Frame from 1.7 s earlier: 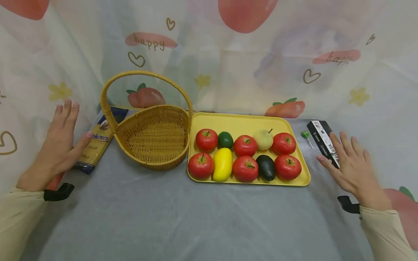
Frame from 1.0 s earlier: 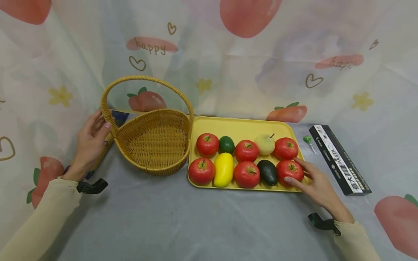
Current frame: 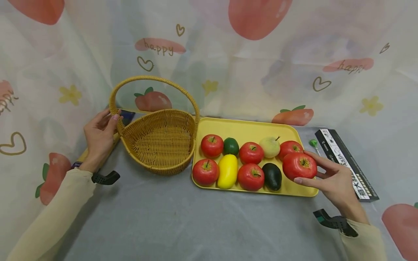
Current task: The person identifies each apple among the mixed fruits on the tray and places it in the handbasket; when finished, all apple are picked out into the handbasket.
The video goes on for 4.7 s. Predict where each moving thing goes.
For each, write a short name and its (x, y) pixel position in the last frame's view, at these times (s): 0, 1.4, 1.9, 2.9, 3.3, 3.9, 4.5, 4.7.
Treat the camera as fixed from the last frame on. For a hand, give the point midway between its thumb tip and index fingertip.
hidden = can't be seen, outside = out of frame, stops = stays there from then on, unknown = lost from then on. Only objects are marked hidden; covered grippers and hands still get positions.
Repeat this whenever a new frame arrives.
red apple: (299, 167) (197, 140) (167, 136) (154, 123) (154, 126) (154, 129) stops
right hand: (307, 162) (204, 137) (174, 132) (161, 121) (161, 125) (161, 127) (174, 127) (202, 129)

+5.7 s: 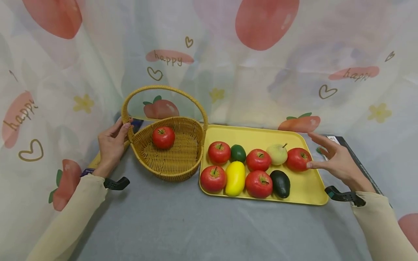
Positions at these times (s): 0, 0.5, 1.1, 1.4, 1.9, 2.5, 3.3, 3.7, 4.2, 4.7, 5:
red apple: (298, 159) (298, 159) (298, 159) (299, 159) (302, 156) (284, 150) (247, 146) (231, 144) (218, 143) (197, 147) (186, 149)
right hand: (313, 147) (315, 155) (305, 155) (304, 155) (308, 152) (289, 145) (255, 141) (239, 138) (225, 136) (204, 142) (193, 144)

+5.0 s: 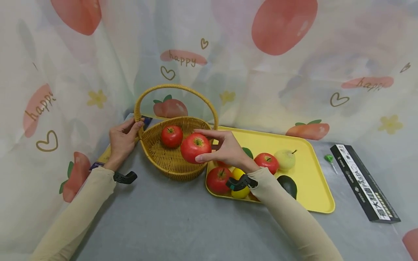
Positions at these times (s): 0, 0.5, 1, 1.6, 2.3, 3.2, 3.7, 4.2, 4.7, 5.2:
red apple: (196, 148) (187, 144) (180, 139) (186, 138) (190, 136) stops
right hand: (203, 144) (192, 140) (185, 136) (192, 133) (196, 130) (197, 132) (198, 136) (196, 134) (218, 148) (264, 173)

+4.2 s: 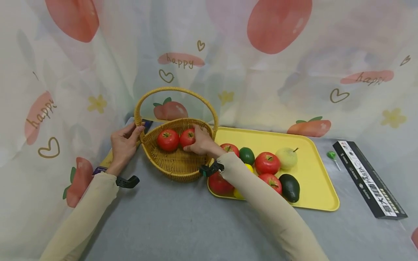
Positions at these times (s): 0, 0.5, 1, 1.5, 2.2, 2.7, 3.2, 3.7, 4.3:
red apple: (272, 184) (272, 184) (272, 184) (272, 184) (270, 188) (269, 188) (255, 175) (230, 162) (205, 157)
right hand: (196, 135) (217, 149) (264, 173) (275, 185) (272, 187) (270, 186) (258, 172) (233, 160) (209, 154)

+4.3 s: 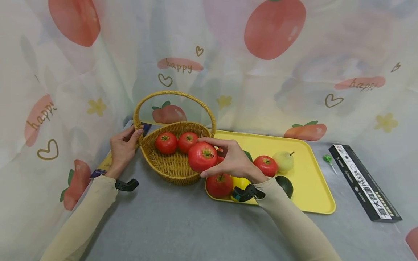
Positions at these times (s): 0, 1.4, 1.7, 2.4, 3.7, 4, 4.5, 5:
red apple: (202, 157) (170, 156) (167, 160) (168, 162) stops
right hand: (207, 156) (175, 156) (174, 159) (173, 162) (175, 160) (176, 160) (189, 156) (254, 154)

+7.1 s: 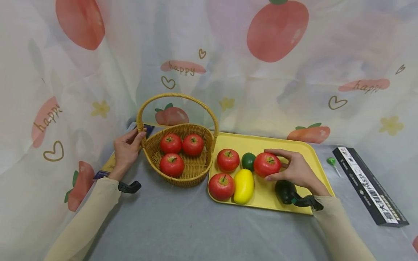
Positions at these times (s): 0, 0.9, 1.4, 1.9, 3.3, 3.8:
red apple: (267, 165) (246, 155) (221, 157) (199, 158) (192, 160) (191, 163)
right hand: (271, 165) (251, 152) (226, 154) (205, 155) (196, 159) (195, 163)

